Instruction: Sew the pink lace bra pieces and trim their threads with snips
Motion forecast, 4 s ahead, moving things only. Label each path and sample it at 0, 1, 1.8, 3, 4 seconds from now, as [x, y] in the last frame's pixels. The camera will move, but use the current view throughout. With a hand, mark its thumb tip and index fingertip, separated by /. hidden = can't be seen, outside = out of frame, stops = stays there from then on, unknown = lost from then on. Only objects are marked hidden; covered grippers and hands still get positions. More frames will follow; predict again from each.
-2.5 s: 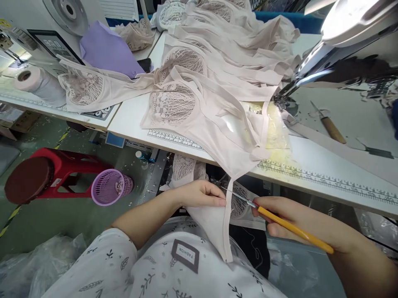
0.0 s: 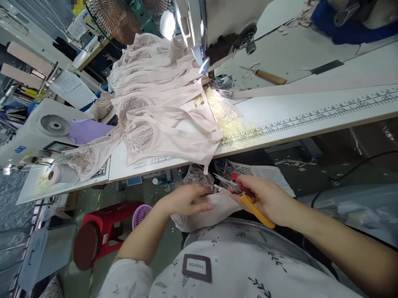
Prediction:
scissors with yellow and red handles: [244, 197] [256, 183] [275, 193] [276, 202] hidden
pink lace bra piece: [208, 211] [222, 199] [217, 199] [220, 199] [220, 197]
left hand: [212, 207]/[210, 201] [223, 189]/[222, 199] [214, 183]/[214, 190] [252, 201]/[249, 200] [234, 188]/[229, 192]
right hand: [232, 197]/[245, 197] [243, 192]/[247, 187] [248, 192]/[255, 196] [249, 199]/[262, 204] unknown

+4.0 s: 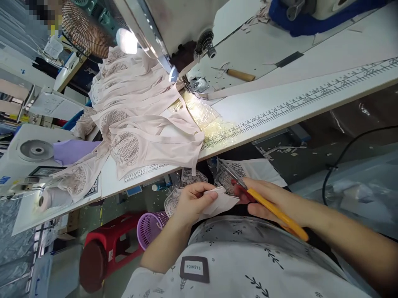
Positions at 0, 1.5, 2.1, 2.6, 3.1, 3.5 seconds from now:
scissors with yellow and red handles: hidden [267, 205] [268, 192] [249, 201] stops
left hand: [219, 193]/[218, 195] [221, 191]/[220, 195] [219, 193]/[219, 194] [214, 194]/[214, 195] [216, 188]/[215, 188] [220, 191]/[216, 177]

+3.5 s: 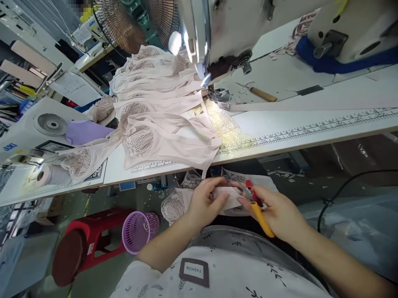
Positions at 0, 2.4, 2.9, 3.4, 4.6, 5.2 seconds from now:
scissors with yellow and red handles: [256, 208] [291, 217] [267, 204] [249, 195] hidden [302, 211]
pink lace bra piece: [208, 201] [195, 181] stops
pink lace bra piece: [165, 141] [206, 213] [208, 214] [196, 221] [213, 205] [219, 204]
left hand: [230, 195]/[226, 182] [155, 218]/[160, 221] [226, 195]/[222, 204] [216, 204]/[216, 210] [233, 195]/[226, 200] [229, 190]/[223, 192]
right hand: [240, 199]/[242, 201] [256, 218]/[270, 222] unknown

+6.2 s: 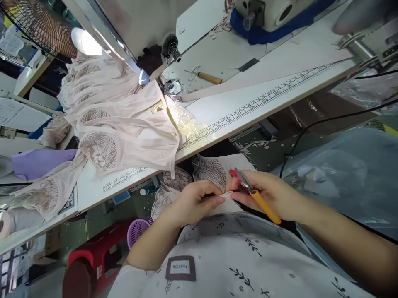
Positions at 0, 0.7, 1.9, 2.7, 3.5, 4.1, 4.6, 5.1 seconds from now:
scissors with yellow and red handles: [254, 193] [249, 204] hidden [247, 202] [254, 212] [257, 210] [255, 200] [253, 189]
pink lace bra piece: [199, 203] [192, 204] [187, 205] [189, 208] [186, 206] stops
left hand: [228, 198]/[222, 204] [214, 189]/[210, 195] [203, 194]/[203, 198] [212, 196]/[217, 201] [205, 194]/[206, 202] [208, 196]/[207, 203] [210, 195]/[209, 200] [208, 193]/[209, 198]
right hand: [229, 195]/[235, 195] [244, 217]/[248, 214] unknown

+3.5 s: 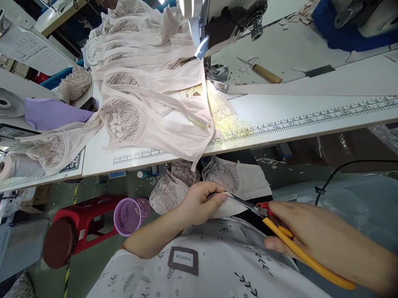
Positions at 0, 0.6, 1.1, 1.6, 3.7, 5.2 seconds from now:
scissors with yellow and red handles: [274, 227] [276, 226] [280, 216] [284, 205] [218, 129] hidden
pink lace bra piece: [198, 200] [197, 200] [196, 200] [196, 199] [180, 173] [180, 173]
pink lace bra piece: [152, 127] [152, 127] [152, 127] [152, 127] [152, 133] [189, 212]
left hand: [228, 195]/[224, 202] [232, 198]/[226, 204] [233, 198]/[228, 202] [233, 195]/[229, 200] [130, 128]/[139, 123] [210, 198]/[209, 194]

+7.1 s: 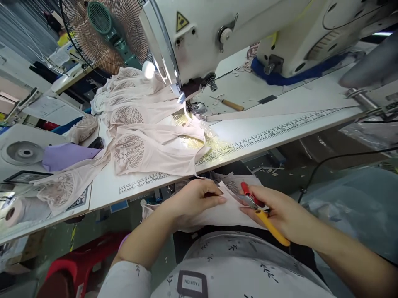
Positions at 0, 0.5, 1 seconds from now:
scissors with yellow and red handles: [259, 212] [259, 211] [271, 205]
pink lace bra piece: [205, 213] [206, 215] [211, 207]
left hand: [227, 201]/[223, 206] [235, 202]/[228, 208] [220, 196]/[211, 207]
right hand: [244, 208]/[256, 213] [244, 209]/[252, 212] [251, 201]/[259, 203]

